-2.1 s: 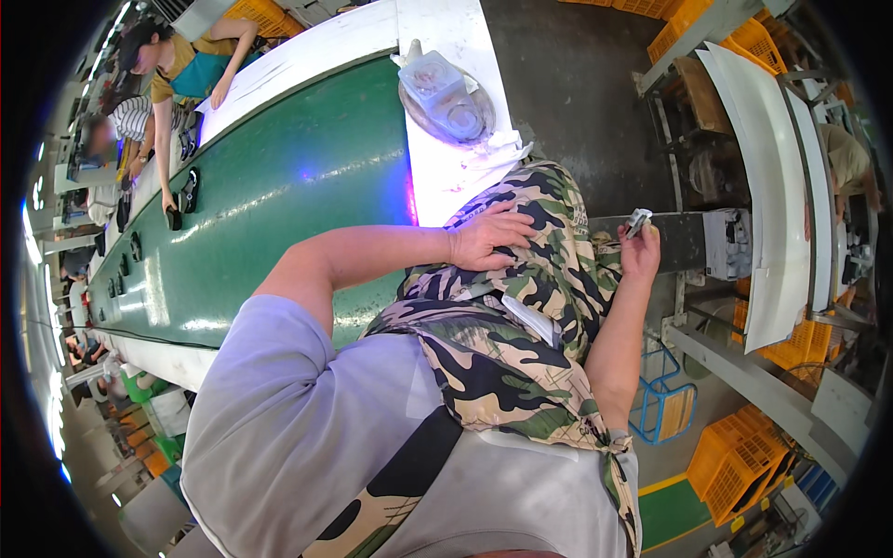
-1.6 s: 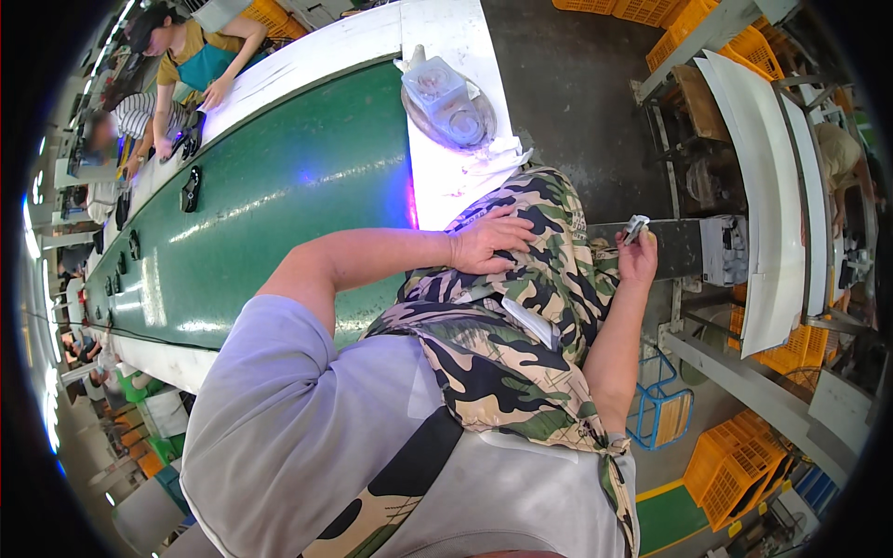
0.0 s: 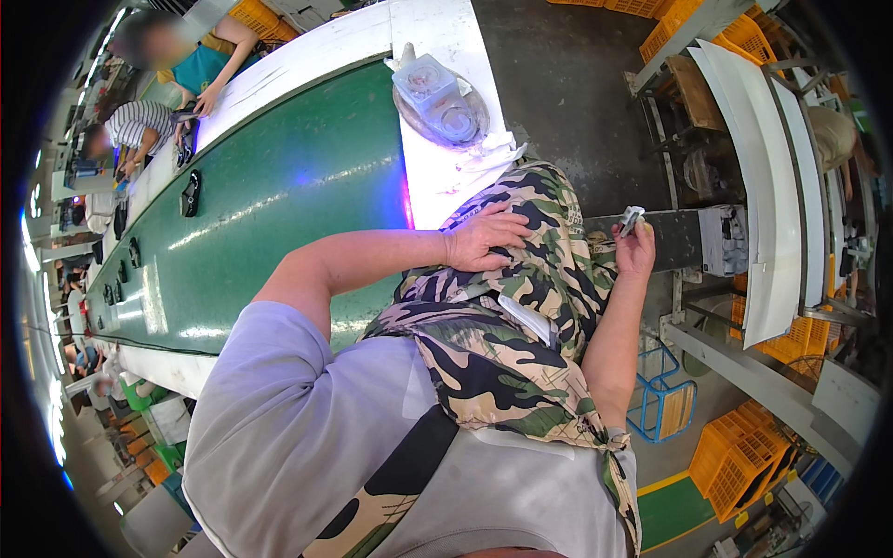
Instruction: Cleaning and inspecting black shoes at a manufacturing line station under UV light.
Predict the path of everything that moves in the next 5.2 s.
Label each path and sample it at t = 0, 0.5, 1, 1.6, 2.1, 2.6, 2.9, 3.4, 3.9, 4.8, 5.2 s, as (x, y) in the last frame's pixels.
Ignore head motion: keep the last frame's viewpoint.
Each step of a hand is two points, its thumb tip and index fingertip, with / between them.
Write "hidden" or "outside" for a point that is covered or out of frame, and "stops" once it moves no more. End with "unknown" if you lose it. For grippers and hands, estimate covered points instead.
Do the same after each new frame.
left hand: (506, 264)/(521, 246) (505, 264)/(521, 246) (507, 264)/(522, 246) (506, 263)/(522, 246) (507, 263)/(523, 246) (505, 263)/(521, 246) (506, 263)/(522, 246) (507, 263)/(521, 246) (507, 261)/(522, 244) (509, 250)/(522, 233) (500, 205)/(498, 192)

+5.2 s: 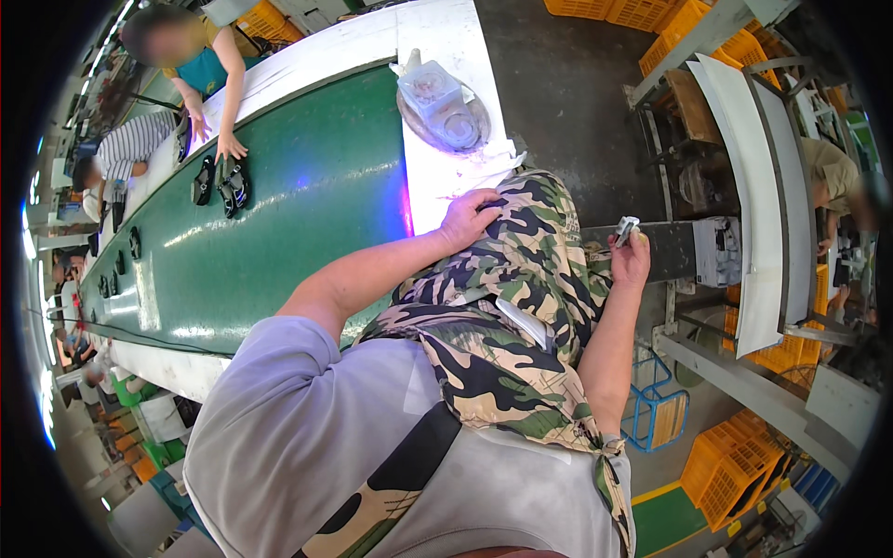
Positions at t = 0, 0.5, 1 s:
left hand: (499, 212)/(497, 199) (435, 128)/(410, 99) (431, 129)/(402, 92)

